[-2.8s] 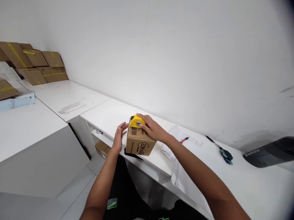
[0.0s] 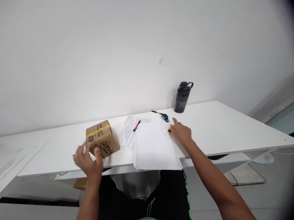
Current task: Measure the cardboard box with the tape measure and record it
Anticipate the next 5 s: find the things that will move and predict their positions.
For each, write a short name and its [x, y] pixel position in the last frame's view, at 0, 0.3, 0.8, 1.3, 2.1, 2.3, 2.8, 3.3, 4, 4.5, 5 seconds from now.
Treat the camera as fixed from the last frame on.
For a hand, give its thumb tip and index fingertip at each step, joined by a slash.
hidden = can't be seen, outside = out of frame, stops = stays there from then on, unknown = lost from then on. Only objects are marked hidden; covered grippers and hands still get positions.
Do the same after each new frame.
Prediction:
red and black pen: [137, 126] [136, 127] [144, 124] [143, 125] [144, 124] [144, 124] [144, 124] [145, 124] [137, 130] stops
left hand: [100, 149]/[93, 143] [140, 147]/[141, 139] [139, 143]/[138, 134] [139, 143]/[138, 135] unknown
right hand: [171, 125]/[172, 120] [141, 125]/[138, 123] [139, 121]/[138, 127] [137, 124]/[140, 129] [139, 124]/[140, 129] [139, 124]/[140, 129] [139, 124]/[141, 129] [140, 123]/[141, 129] [162, 122]/[163, 116] [160, 121]/[162, 117] [163, 118]/[163, 114]

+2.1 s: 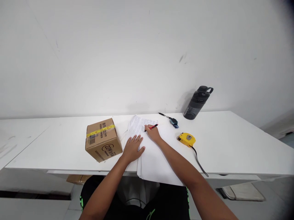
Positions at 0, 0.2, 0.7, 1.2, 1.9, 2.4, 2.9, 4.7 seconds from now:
small cardboard box with yellow tape: [103, 140] [103, 140] [103, 140] [103, 140] [103, 140] [103, 140] [103, 140] [107, 145]
yellow tape measure: [187, 139] [187, 139] [187, 139] [187, 139] [187, 139] [187, 139] [187, 139] [120, 130]
red and black pen: [152, 127] [152, 127] [152, 127] [153, 127] [143, 133] stops
right hand: [145, 125]/[146, 131] [145, 126]/[146, 131] [146, 126]/[147, 131] [147, 125]/[147, 131] [171, 126]/[173, 121] [168, 125]/[170, 121] [175, 123]/[174, 119] [119, 122]/[119, 124]

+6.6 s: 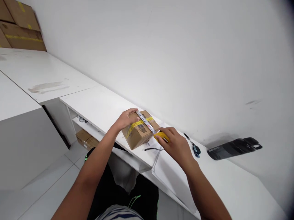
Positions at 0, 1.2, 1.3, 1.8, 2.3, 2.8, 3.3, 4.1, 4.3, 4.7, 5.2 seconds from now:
small cardboard box with yellow tape: [140, 130] [130, 131] [134, 132] [133, 134] [137, 132] [139, 129] [141, 127] [141, 125] [140, 125] [140, 129] [136, 135]
yellow tape measure: [162, 136] [144, 116] [138, 117] [128, 117] [149, 124] [152, 124] [172, 138] [164, 128] [162, 125] [162, 124] [136, 117]
left hand: [140, 118]/[138, 110] [116, 126]/[113, 122] [117, 124]/[112, 120] [125, 125]/[122, 116] [129, 122]/[130, 113] [130, 121]/[133, 114] [134, 121]/[136, 113] [132, 119]/[134, 111] [130, 118]/[132, 111] [131, 120]/[134, 112] [129, 122]/[133, 114]
right hand: [158, 135]/[158, 129] [141, 115]/[142, 105] [134, 117]/[135, 106] [123, 116]/[121, 106] [145, 124]/[145, 115] [148, 124]/[149, 115] [169, 138]/[172, 127] [164, 130]/[164, 115] [163, 128]/[161, 113] [161, 130]/[160, 115] [135, 118]/[135, 105]

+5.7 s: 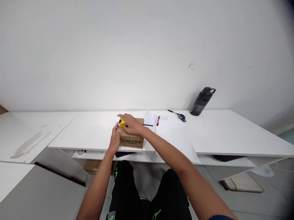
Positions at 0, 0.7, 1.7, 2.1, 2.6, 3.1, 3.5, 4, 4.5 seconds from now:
yellow tape measure: [123, 123] [126, 121] [133, 133] [160, 182] [161, 153] [158, 137] stops
red and black pen: [158, 121] [158, 121] [158, 121] [158, 121] [158, 121] [159, 123] [159, 123] [165, 117] [164, 117]
left hand: [119, 129]/[117, 123] [119, 128]/[118, 122] [131, 146]/[125, 130] [166, 187]/[167, 171] [167, 153]/[167, 147] [163, 136]/[162, 135] [162, 131]/[160, 132] stops
right hand: [125, 126]/[117, 116] [152, 112]/[148, 112] [135, 139]/[136, 126] [157, 190]/[154, 184] [170, 131]/[166, 127] [162, 119]/[158, 117] [165, 121]/[162, 121] [161, 113]/[159, 119] [159, 116]/[161, 120]

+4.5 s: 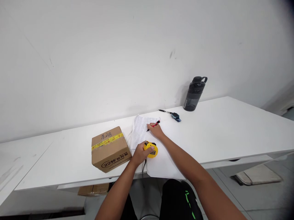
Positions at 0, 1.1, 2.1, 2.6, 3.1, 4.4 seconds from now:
small cardboard box with yellow tape: [111, 150] [111, 150] [111, 150] [111, 150] [111, 150] [116, 157]
yellow tape measure: [151, 150] [151, 150] [151, 150] [152, 147] [140, 164] [104, 142]
red and black pen: [154, 125] [155, 125] [156, 125] [145, 132] stops
left hand: [154, 148]/[154, 146] [155, 148]/[154, 146] [154, 148]/[154, 145] [156, 153]/[152, 148] [141, 183]/[125, 159] [96, 158]/[94, 146]
right hand: [148, 125]/[152, 129] [149, 124]/[153, 129] [151, 124]/[154, 128] [150, 128]/[149, 123] [131, 160]/[125, 152] [90, 148]/[100, 144]

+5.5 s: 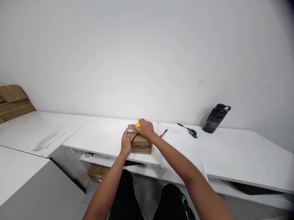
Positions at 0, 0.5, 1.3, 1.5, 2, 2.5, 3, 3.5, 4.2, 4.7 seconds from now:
yellow tape measure: [137, 126] [136, 123] [143, 131] [151, 141] [133, 123] [141, 124] [145, 123] stops
left hand: [129, 134]/[128, 128] [133, 136]/[123, 129] [131, 130]/[134, 127] [131, 129]/[134, 126] [131, 128]/[134, 126] [130, 127]/[130, 130] stops
right hand: [134, 123]/[140, 124] [132, 123]/[135, 117] [138, 133]/[139, 131] [146, 142]/[148, 139] [131, 123]/[132, 121] [140, 120]/[141, 119] [146, 117]/[146, 118] [146, 118]/[146, 118] [147, 117]/[148, 118] [149, 116]/[150, 117]

